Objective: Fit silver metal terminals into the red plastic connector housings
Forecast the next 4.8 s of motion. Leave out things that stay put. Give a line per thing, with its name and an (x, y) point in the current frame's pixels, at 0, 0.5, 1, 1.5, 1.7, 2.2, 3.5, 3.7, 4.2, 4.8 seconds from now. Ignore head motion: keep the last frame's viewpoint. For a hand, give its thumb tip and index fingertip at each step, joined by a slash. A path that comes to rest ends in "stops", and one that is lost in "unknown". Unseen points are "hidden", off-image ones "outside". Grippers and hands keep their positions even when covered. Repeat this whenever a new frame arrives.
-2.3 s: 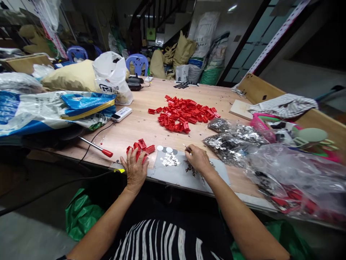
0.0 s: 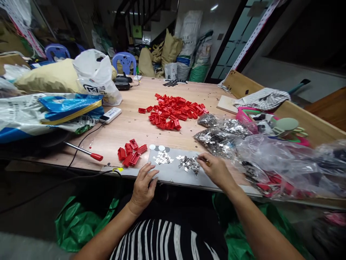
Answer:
small yellow-handled screwdriver: (202, 160) hidden hidden hidden hidden hidden hidden hidden (199, 158) outside
red plastic connector housing: hidden hidden hidden (175, 124) (177, 130) (185, 134) (166, 184) (166, 185) (167, 185) (171, 191)
red plastic connector housing: hidden hidden hidden hidden (174, 133) (178, 142) stops
left hand: (155, 177)/(159, 172) (154, 163)/(158, 158) (156, 161)/(160, 157) (157, 161)/(160, 158) (157, 161)/(160, 159) (156, 162)/(159, 158) (163, 183)/(163, 174) (163, 183)/(163, 174) (164, 183)/(164, 174) (169, 189)/(167, 178)
right hand: (199, 160)/(198, 160) (179, 159)/(177, 159) (183, 138)/(181, 138) (173, 128)/(173, 121) (175, 133)/(174, 127) (183, 137)/(182, 130) (184, 166)/(181, 165) (184, 166)/(182, 167) (194, 157)/(194, 161) outside/(343, 185)

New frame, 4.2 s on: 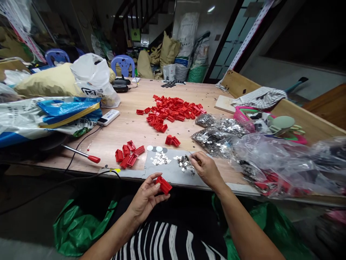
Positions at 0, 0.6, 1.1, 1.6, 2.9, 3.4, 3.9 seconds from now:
small yellow-handled screwdriver: (195, 158) outside (335, 186) (215, 179) (187, 176) (186, 169) hidden
red plastic connector housing: (163, 185) (167, 191) (165, 192) (162, 188) (158, 180) (155, 178) (153, 179)
left hand: (159, 184)/(160, 174) (164, 189)/(163, 178) (164, 189)/(162, 180) (164, 188)/(159, 179) (163, 187)/(158, 175) (158, 180)/(153, 170) (154, 179)/(153, 169)
right hand: (190, 157)/(190, 161) (342, 178)/(335, 181) (328, 183)/(321, 179) (210, 176)/(208, 176) (186, 177)/(183, 176) (184, 169)/(182, 168) (170, 161)/(170, 161)

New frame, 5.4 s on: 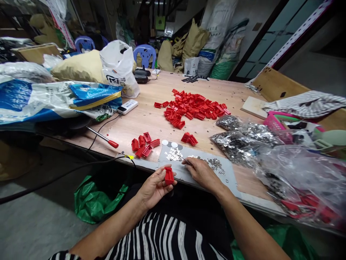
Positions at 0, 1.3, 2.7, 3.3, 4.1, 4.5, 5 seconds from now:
small yellow-handled screwdriver: hidden (188, 165) (184, 176) (205, 166) (207, 178) (188, 180) (185, 182)
red plastic connector housing: (169, 176) (169, 175) (171, 178) (169, 176) (172, 177) (173, 180) (173, 182)
left hand: (166, 171)/(169, 166) (166, 172)/(172, 168) (174, 179)/(174, 166) (172, 177)/(170, 167) (177, 183)/(173, 172) (178, 186)/(177, 174) (178, 187)/(178, 174)
right hand: (187, 165)/(183, 165) (185, 167)/(182, 167) (177, 177)/(181, 179) (201, 166)/(200, 166) (200, 177)/(200, 177) (184, 182)/(183, 182) (182, 182)/(177, 183)

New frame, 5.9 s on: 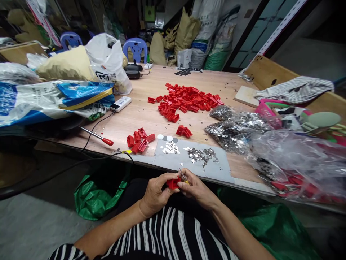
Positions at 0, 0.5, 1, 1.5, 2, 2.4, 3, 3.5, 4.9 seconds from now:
small yellow-handled screwdriver: (185, 178) (191, 165) (187, 163) (180, 168) (182, 169) (180, 166) (174, 166) (170, 165) (183, 155)
red plastic connector housing: (174, 183) (166, 171) (164, 166) (167, 166) (169, 168) (164, 160) (165, 161) (164, 160) (159, 161)
left hand: (177, 188)/(179, 177) (171, 176)/(168, 166) (168, 168)/(165, 156) (169, 168)/(166, 154) (170, 170)/(169, 157) (167, 165)/(168, 155) (168, 165)/(171, 153) (167, 165)/(171, 155) (161, 157)/(158, 159)
right hand: (179, 181)/(180, 179) (183, 167)/(183, 167) (183, 163)/(183, 163) (178, 169)/(175, 169) (177, 173)/(175, 168) (178, 168)/(173, 163) (176, 166)/(170, 165) (173, 165)/(169, 166) (186, 156)/(178, 153)

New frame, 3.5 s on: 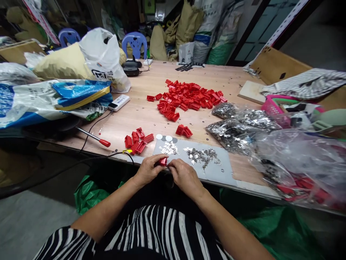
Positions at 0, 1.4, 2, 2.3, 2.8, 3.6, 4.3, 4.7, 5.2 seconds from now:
small yellow-handled screwdriver: (169, 167) (182, 157) (185, 157) (187, 157) (197, 148) (194, 160) (195, 163) (194, 165) (196, 166)
red plastic connector housing: (163, 161) (157, 163) (148, 138) stops
red plastic connector housing: (187, 132) (187, 132) (190, 132) (175, 155) (164, 166) (161, 167) (169, 169) (181, 171) (183, 171)
left hand: (166, 167)/(169, 156) (159, 160)/(156, 161) (153, 158)/(149, 146) (166, 169)/(164, 154) (163, 168)/(164, 159) (165, 169)/(163, 160) (171, 172)/(177, 165) (181, 175)/(191, 170) (182, 175)/(189, 169)
right hand: (172, 167)/(168, 167) (185, 158)/(177, 155) (191, 137)/(191, 135) (178, 156)/(179, 157) (196, 150)/(195, 150) (192, 161)/(190, 160) (192, 165)/(191, 165) (193, 166)/(192, 167) (195, 168)/(195, 168)

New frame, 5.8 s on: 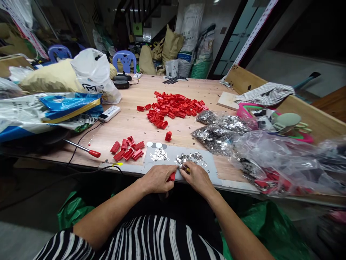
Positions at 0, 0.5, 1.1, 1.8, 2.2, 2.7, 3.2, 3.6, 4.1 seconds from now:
small yellow-handled screwdriver: (185, 168) (186, 169) (186, 168) (191, 168) (186, 169) (177, 174) (176, 174) (174, 169) (175, 172)
red plastic connector housing: (171, 177) (174, 180) (173, 181) (172, 178) (162, 170) (162, 174) (163, 175) (162, 175) (162, 178)
left hand: (171, 181)/(177, 176) (172, 185)/(175, 181) (172, 184)/(176, 181) (173, 182)/(180, 173) (168, 176)/(165, 165) (167, 178)/(165, 167) (168, 179)/(166, 167) (168, 179)/(164, 168) (168, 181)/(166, 171)
right hand: (183, 169)/(183, 170) (182, 169)/(183, 171) (182, 169)/(182, 170) (188, 168)/(187, 168) (181, 169)/(181, 169) (173, 174)/(170, 174) (173, 175)/(169, 175) (173, 172)/(170, 171) (168, 174)/(173, 176)

